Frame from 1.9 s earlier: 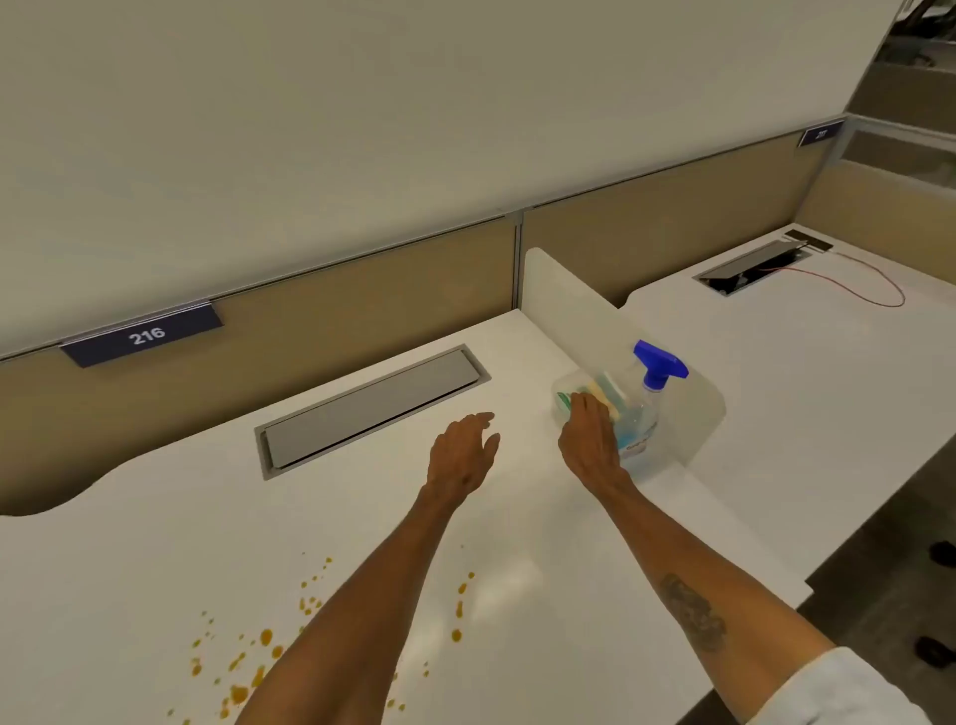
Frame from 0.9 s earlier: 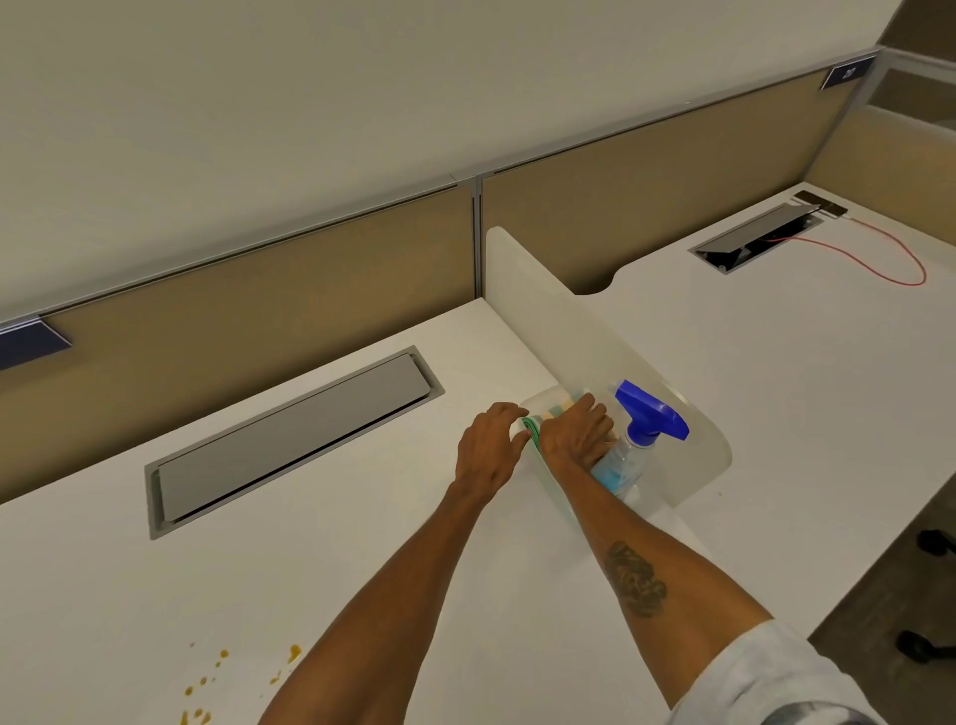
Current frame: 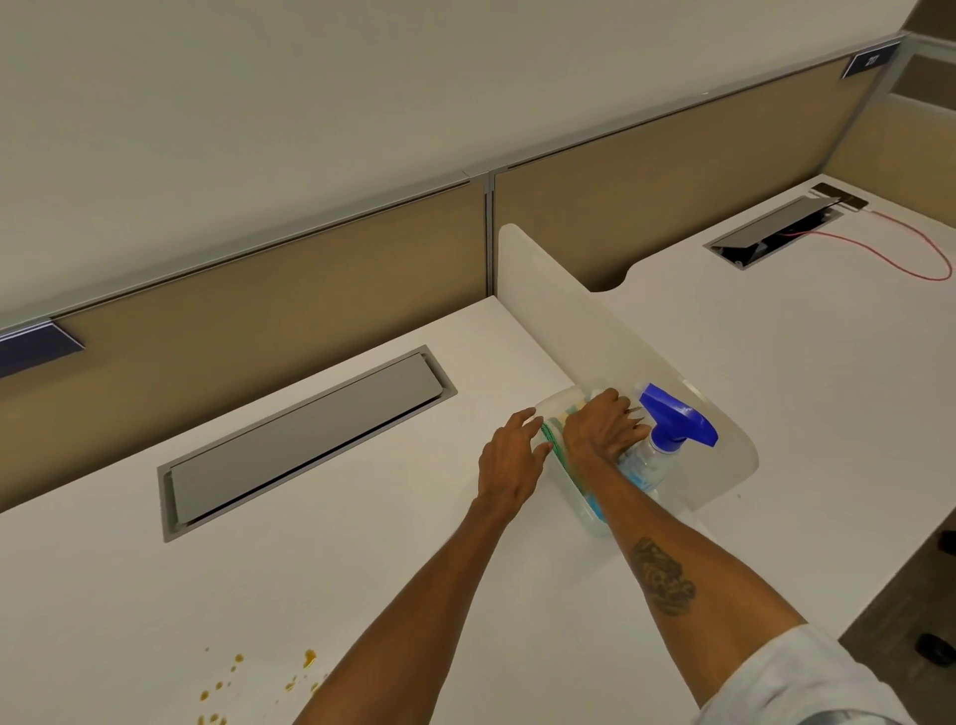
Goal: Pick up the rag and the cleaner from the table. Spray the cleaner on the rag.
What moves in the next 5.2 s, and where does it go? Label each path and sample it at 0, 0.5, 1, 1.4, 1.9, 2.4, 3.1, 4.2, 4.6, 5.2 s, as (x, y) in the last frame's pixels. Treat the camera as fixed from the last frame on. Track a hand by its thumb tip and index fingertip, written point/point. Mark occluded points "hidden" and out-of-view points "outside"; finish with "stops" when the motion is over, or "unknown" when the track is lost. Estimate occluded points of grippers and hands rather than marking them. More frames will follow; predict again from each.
striped green and yellow rag: (584, 444) (594, 427) (504, 389) (329, 475) (36, 608) outside (122, 673) (276, 557) (165, 608) outside
clear spray bottle with blue trigger: (651, 454) (651, 454) (651, 454) (651, 454) (651, 454) (651, 454) (651, 454) (634, 452) (543, 416) outside
left hand: (550, 437)/(539, 414) (559, 430)/(549, 416) (486, 392)/(475, 360) (299, 383)/(325, 412) outside/(72, 503) outside (91, 555)/(147, 570) (249, 469)/(282, 483) (110, 501)/(163, 524) outside
right hand: (582, 409)/(617, 402) (534, 401)/(575, 381) (479, 366)/(507, 345) (306, 398)/(338, 361) (100, 500)/(122, 453) outside (315, 516)/(327, 498) (630, 438)/(659, 425) (497, 401)/(540, 374) outside

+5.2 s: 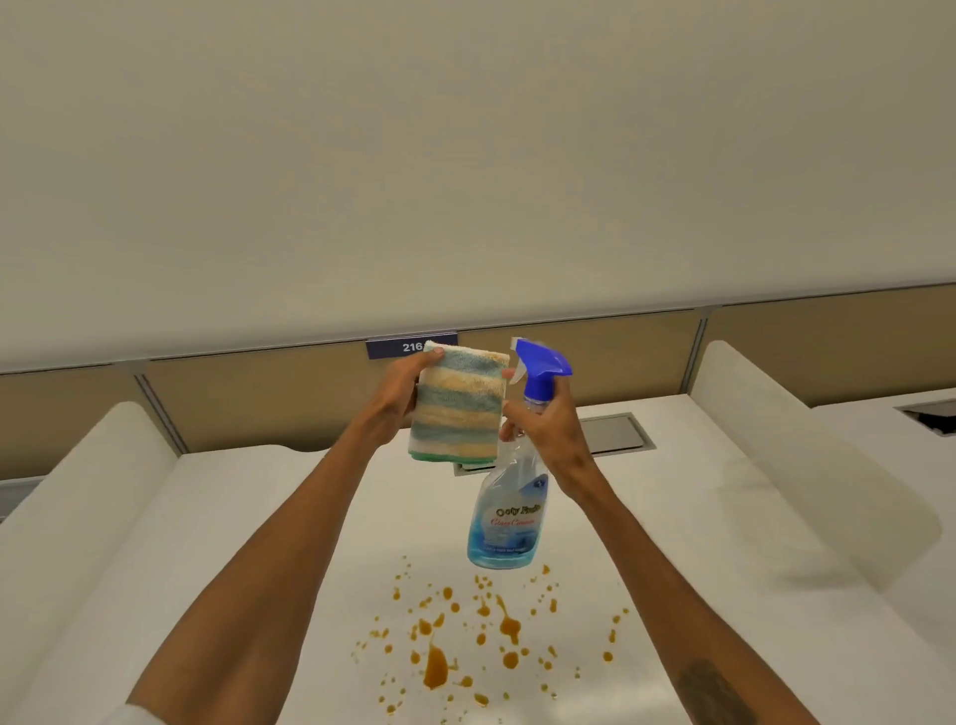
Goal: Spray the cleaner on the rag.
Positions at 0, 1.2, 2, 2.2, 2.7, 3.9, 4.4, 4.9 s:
striped green and yellow rag: (459, 404) (383, 379) (391, 373) (391, 373) (395, 371) (439, 388) (507, 407) (610, 443)
clear spray bottle with blue trigger: (517, 471) (445, 500) (467, 512) (461, 519) (470, 551) (512, 534) (605, 506) (785, 540)
left hand: (441, 352)/(450, 369) (362, 327)/(379, 345) (368, 323)/(383, 340) (370, 324)/(385, 341) (371, 319)/(387, 335) (415, 339)/(429, 354) (494, 359)/(502, 375) (600, 394)/(603, 410)
right hand: (500, 406)/(515, 369) (398, 407)/(408, 410) (427, 433)/(440, 438) (409, 451)/(425, 449) (414, 480)/(428, 480) (474, 461)/(484, 461) (599, 452)/(596, 434) (778, 485)/(778, 465)

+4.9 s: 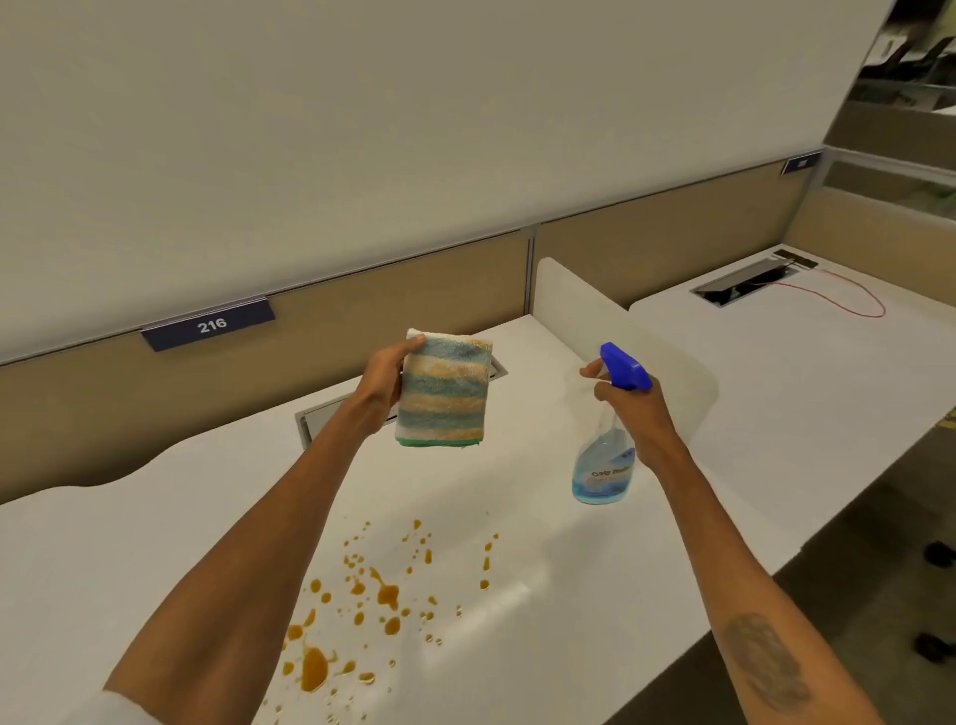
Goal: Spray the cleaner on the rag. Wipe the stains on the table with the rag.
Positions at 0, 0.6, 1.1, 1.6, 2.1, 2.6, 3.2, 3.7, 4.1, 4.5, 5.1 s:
striped green and yellow rag: (445, 389) (505, 396) (519, 397) (505, 414) (450, 480) (382, 545) (375, 602) (455, 606) (524, 527) (495, 548) (496, 521)
clear spray bottle with blue trigger: (609, 437) (664, 434) stops
left hand: (424, 340)/(433, 355) (488, 349)/(500, 361) (500, 353)/(507, 365) (485, 365)/(494, 380) (424, 425)/(437, 440) (329, 484)/(357, 498) (326, 535)/(352, 544) (225, 643)/(219, 623) (160, 717)/(128, 701) (160, 717)/(127, 703) (174, 704)/(144, 679)
right hand: (596, 390)/(594, 372) (662, 396)/(661, 380) (654, 389)/(652, 375) (650, 437)/(702, 401) (537, 474)/(515, 472) (440, 508)/(386, 518) (404, 579)/(373, 579) (480, 581)/(460, 571) (518, 540)/(529, 517) (464, 530)/(477, 519) (454, 525)/(467, 496)

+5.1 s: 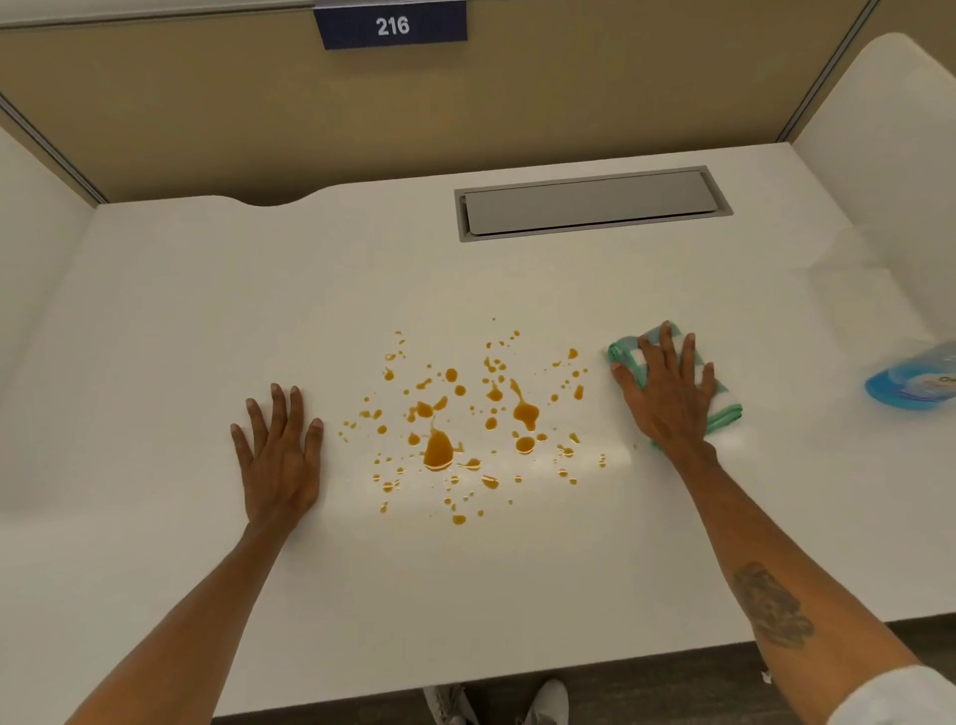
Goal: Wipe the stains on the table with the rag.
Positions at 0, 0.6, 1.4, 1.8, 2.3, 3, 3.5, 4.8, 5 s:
striped green and yellow rag: (674, 384) (647, 465) (610, 403) (552, 312) (508, 328) (534, 481) (490, 416) (387, 408) (382, 442)
right hand: (621, 370)/(642, 344) (598, 457)/(623, 419) (572, 361)/(618, 359) (508, 287)/(533, 271) (472, 339)/(458, 319) (490, 451)/(519, 423) (453, 379)/(496, 371) (341, 432)/(333, 399) (335, 477)/(327, 437)

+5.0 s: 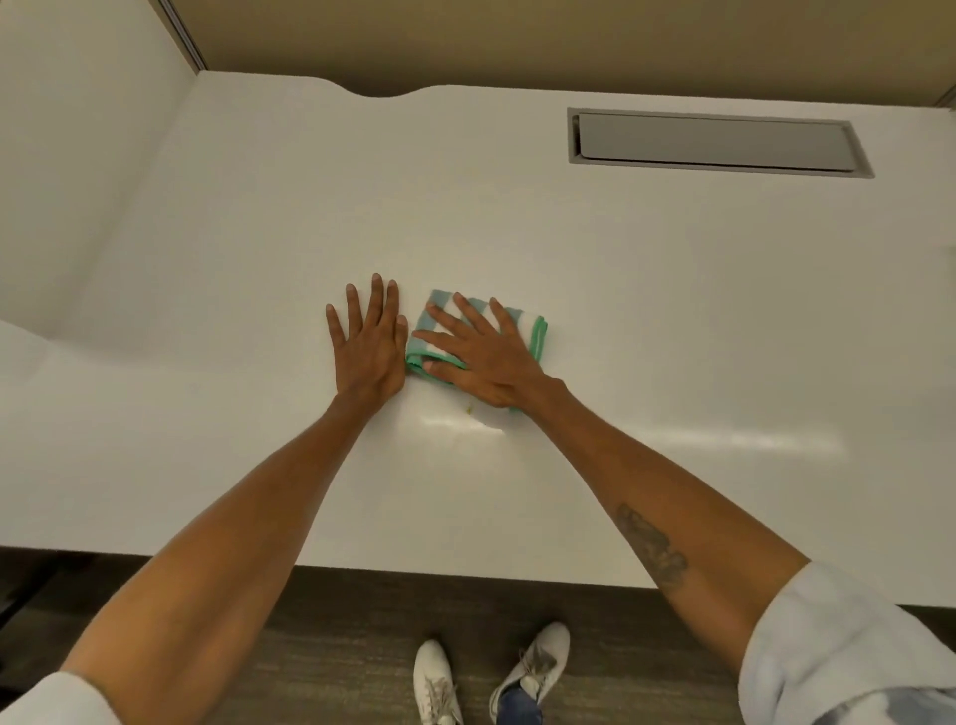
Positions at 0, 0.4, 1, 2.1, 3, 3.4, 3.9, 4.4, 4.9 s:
striped green and yellow rag: (476, 345) (541, 434) (470, 474) (674, 466) (711, 515) (833, 450) (802, 336) (730, 239) (570, 205)
right hand: (429, 370)/(421, 332) (501, 464)/(488, 415) (435, 520)/(425, 460) (614, 467)/(618, 423) (663, 495)/(679, 453) (780, 408)/(814, 385) (755, 305)/(782, 287) (679, 219)/(700, 201) (525, 204)/(533, 182)

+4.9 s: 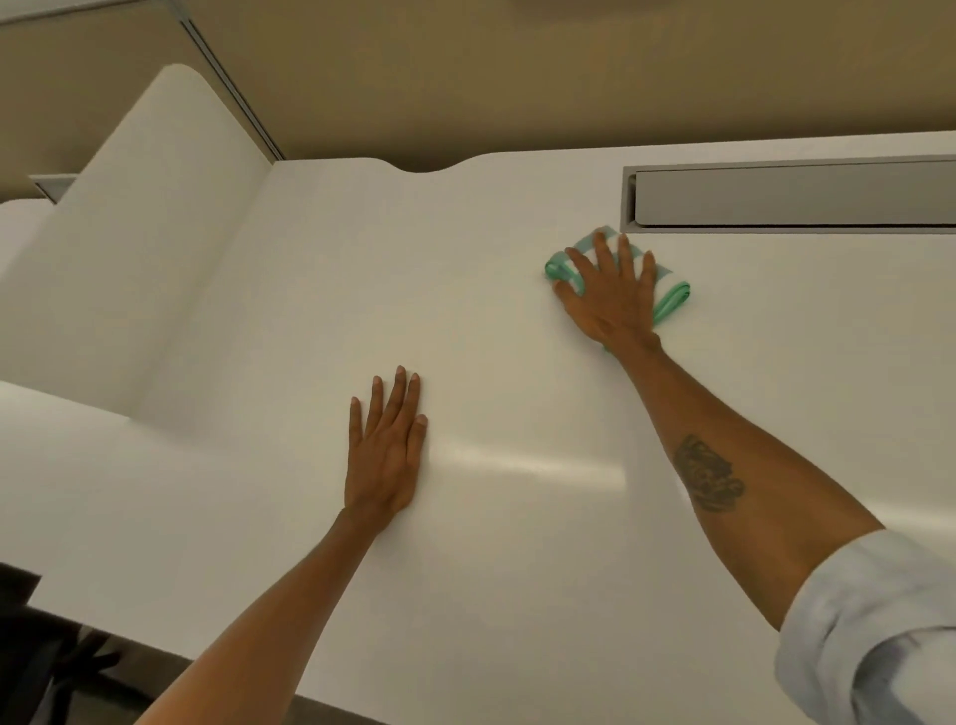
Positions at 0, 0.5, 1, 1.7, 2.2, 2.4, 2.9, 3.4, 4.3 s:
striped green and yellow rag: (615, 286) (568, 451) (529, 358) (699, 356) (797, 442) (725, 336) (517, 362) (452, 594) outside
right hand: (561, 287)/(574, 259) (525, 465)/(523, 421) (480, 377)/(486, 341) (621, 358)/(637, 324) (725, 429)/(743, 390) (661, 328)/(683, 295) (468, 393)/(467, 356) (393, 636)/(395, 573) (842, 688)/(887, 641)

